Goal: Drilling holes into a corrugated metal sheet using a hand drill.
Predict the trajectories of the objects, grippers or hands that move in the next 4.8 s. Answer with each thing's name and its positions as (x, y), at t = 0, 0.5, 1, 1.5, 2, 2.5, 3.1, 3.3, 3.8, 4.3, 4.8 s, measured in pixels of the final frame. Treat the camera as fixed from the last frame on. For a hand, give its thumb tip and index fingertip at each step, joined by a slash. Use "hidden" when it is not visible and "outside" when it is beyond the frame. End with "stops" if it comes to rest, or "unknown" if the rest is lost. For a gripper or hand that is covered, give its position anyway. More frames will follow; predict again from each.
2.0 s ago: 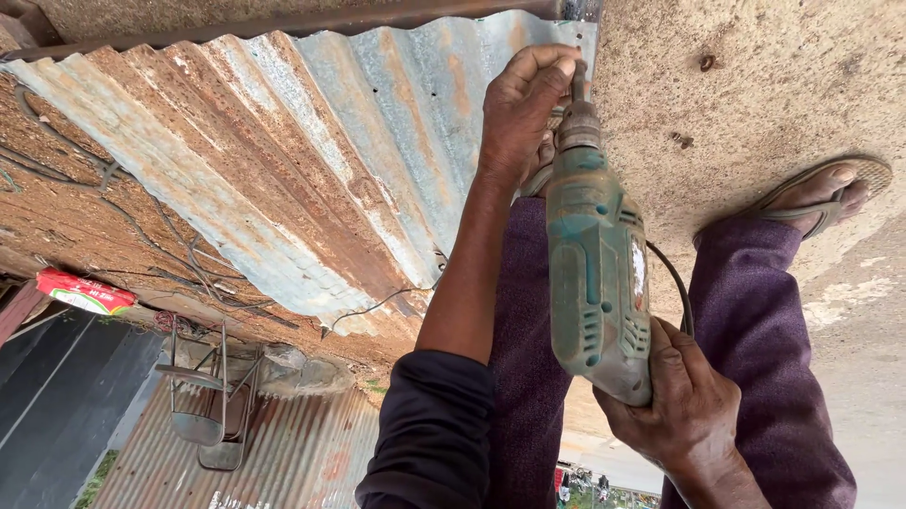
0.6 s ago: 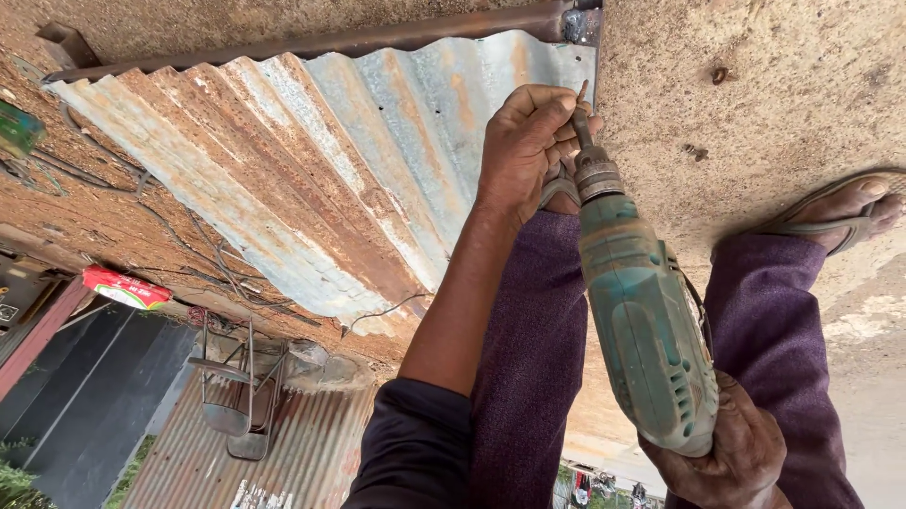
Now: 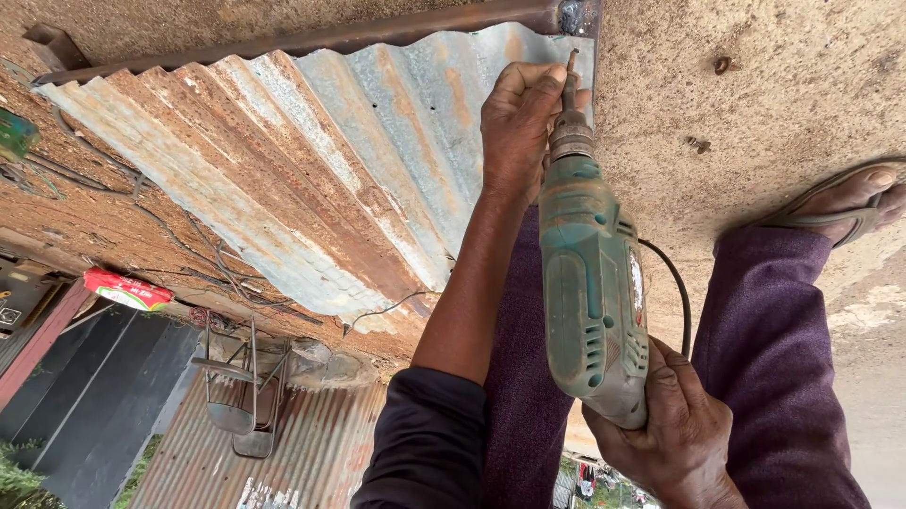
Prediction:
green corded electric drill: (592, 283) (597, 289) (593, 275) (607, 203) (619, 128) (610, 102) (612, 109) (612, 102) (609, 103) (606, 104) (581, 118)
left hand: (557, 75)/(564, 75) (557, 73)/(564, 75) (565, 67)/(572, 68) (592, 167)/(560, 136) (636, 125)/(563, 97) (624, 113)/(573, 89) (626, 102)/(574, 87) (625, 100)/(575, 84) (617, 103)/(569, 86) (619, 102)/(567, 87) (573, 115)/(539, 100)
right hand: (584, 390)/(639, 339) (590, 396)/(644, 355) (583, 382)/(640, 335) (604, 325)/(665, 270) (612, 269)/(665, 229) (605, 256)/(670, 203) (612, 250)/(676, 207) (613, 246)/(672, 205) (609, 250)/(669, 213) (614, 251)/(672, 211) (586, 255)/(639, 217)

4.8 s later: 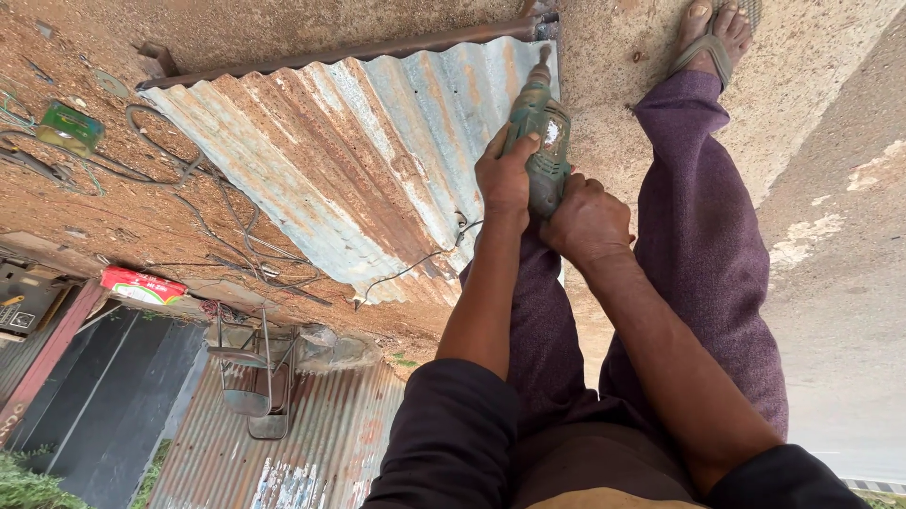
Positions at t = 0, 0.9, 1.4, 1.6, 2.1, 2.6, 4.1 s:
green corded electric drill: (539, 136) (552, 129) (545, 132) (557, 123) (557, 124) (560, 115) (565, 113)
left hand: (534, 136)/(513, 124) (556, 128)/(522, 116) (541, 131)/(524, 114) (560, 130)/(529, 115) (560, 121)/(530, 109) (564, 119)/(532, 106) (570, 116)/(534, 103)
right hand: (548, 221)/(579, 195) (566, 217)/(596, 187) (551, 217)/(585, 189) (565, 213)/(596, 189) (569, 208)/(603, 179) (572, 208)/(604, 175) (580, 210)/(608, 177)

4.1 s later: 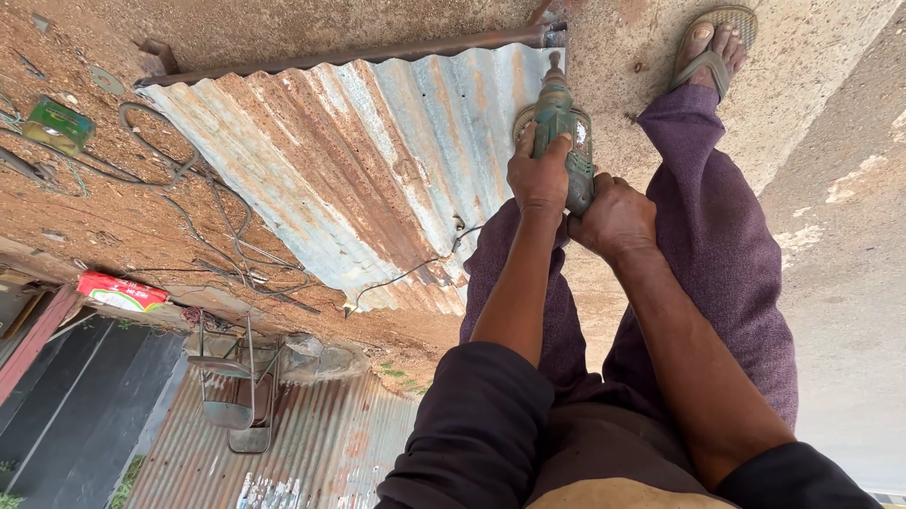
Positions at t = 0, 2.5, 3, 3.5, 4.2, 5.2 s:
green corded electric drill: (562, 133) (707, 189) (711, 189) (717, 185) (724, 181) (717, 172)
right hand: (575, 223)/(601, 193) (663, 240)/(684, 219) (669, 238)/(694, 211) (679, 240)/(702, 220) (684, 237)/(707, 215) (675, 228)/(687, 217)

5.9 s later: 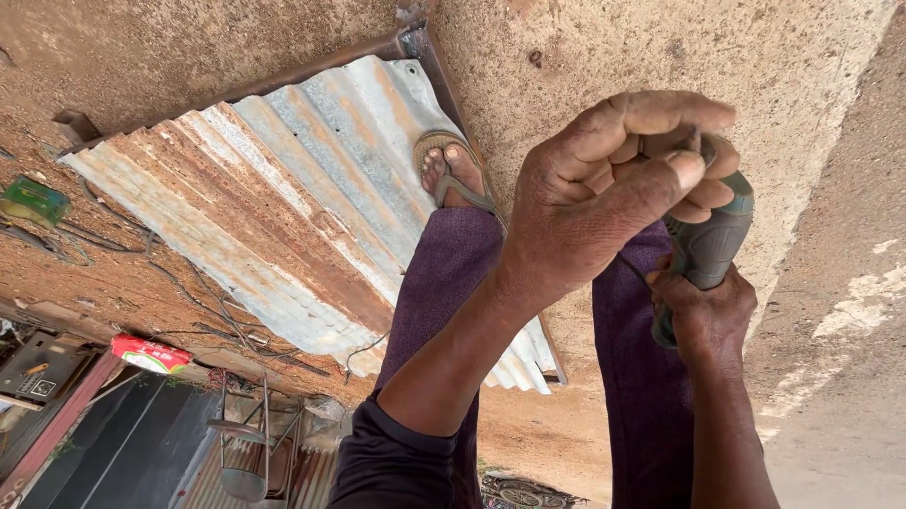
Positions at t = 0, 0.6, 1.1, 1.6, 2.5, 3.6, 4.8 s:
green corded electric drill: (715, 229) (711, 218) (693, 201) (692, 209) (668, 257) (562, 458) outside
left hand: (674, 166)/(697, 137) (667, 167)/(683, 133) (608, 108)/(627, 78) (628, 99)/(618, 102) (277, 409)/(281, 394) (373, 496)/(377, 479) (416, 391)/(409, 375)
right hand: (653, 277)/(668, 266) (652, 279)/(665, 268) (648, 283)/(661, 271) (650, 292)/(663, 278) (645, 297)/(645, 293) (561, 482)/(556, 446) outside

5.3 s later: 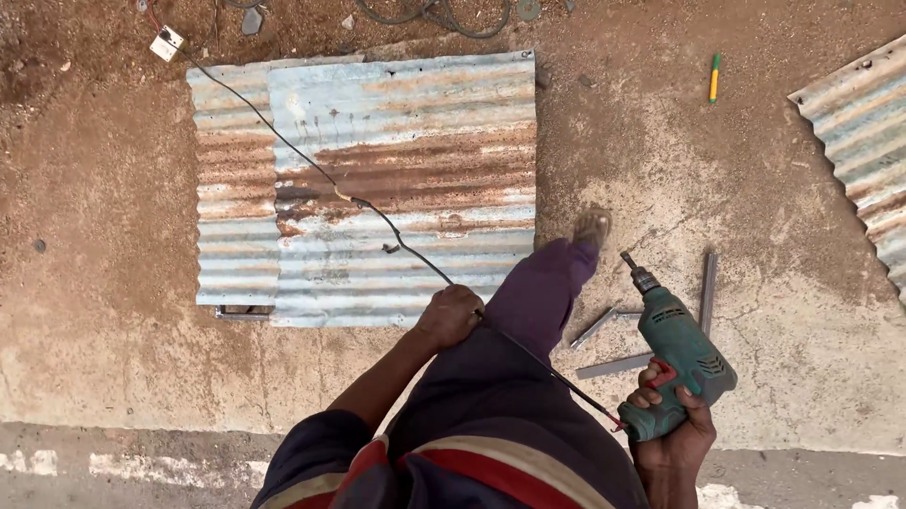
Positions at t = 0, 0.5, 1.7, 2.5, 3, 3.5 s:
green corded electric drill: (681, 353) (699, 234) (529, 192) (514, 254) (490, 255) (513, 223)
green plastic container of screws: outside outside outside (468, 170) (456, 302) (496, 286)
left hand: (475, 320)/(478, 315) (507, 254)/(509, 249) (448, 250)/(447, 250) unknown
right hand: (681, 394)/(662, 364) (711, 258)/(689, 248) (536, 210)/(529, 210) (519, 273)/(529, 269) (504, 274)/(506, 266) (533, 235)/(529, 231)

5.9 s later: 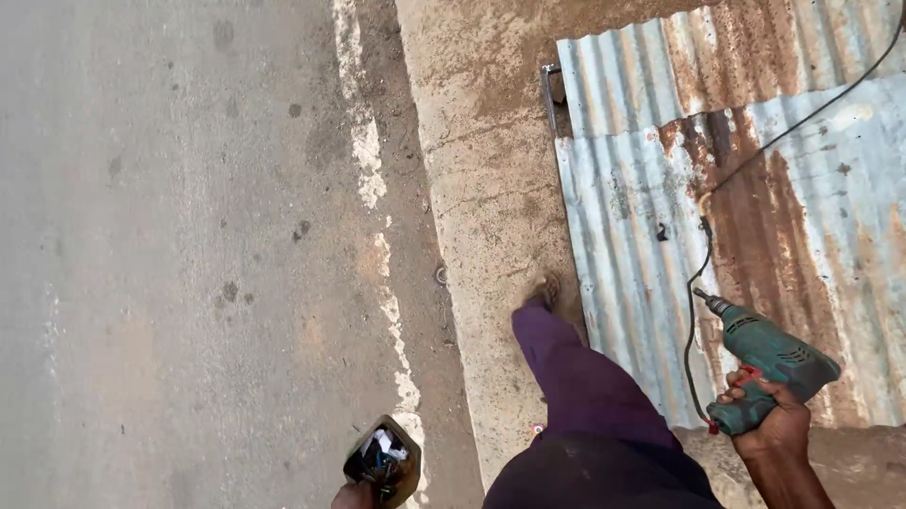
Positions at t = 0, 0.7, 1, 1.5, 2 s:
green corded electric drill: (772, 361) (787, 277) (691, 280) (633, 286) (671, 256)
green plastic container of screws: hidden (670, 75) (741, 144) (645, 260) (678, 280)
right hand: (755, 376)/(742, 360) (771, 275)/(756, 267) (686, 268)/(675, 263) (657, 254)/(636, 255) (713, 220)/(682, 227)

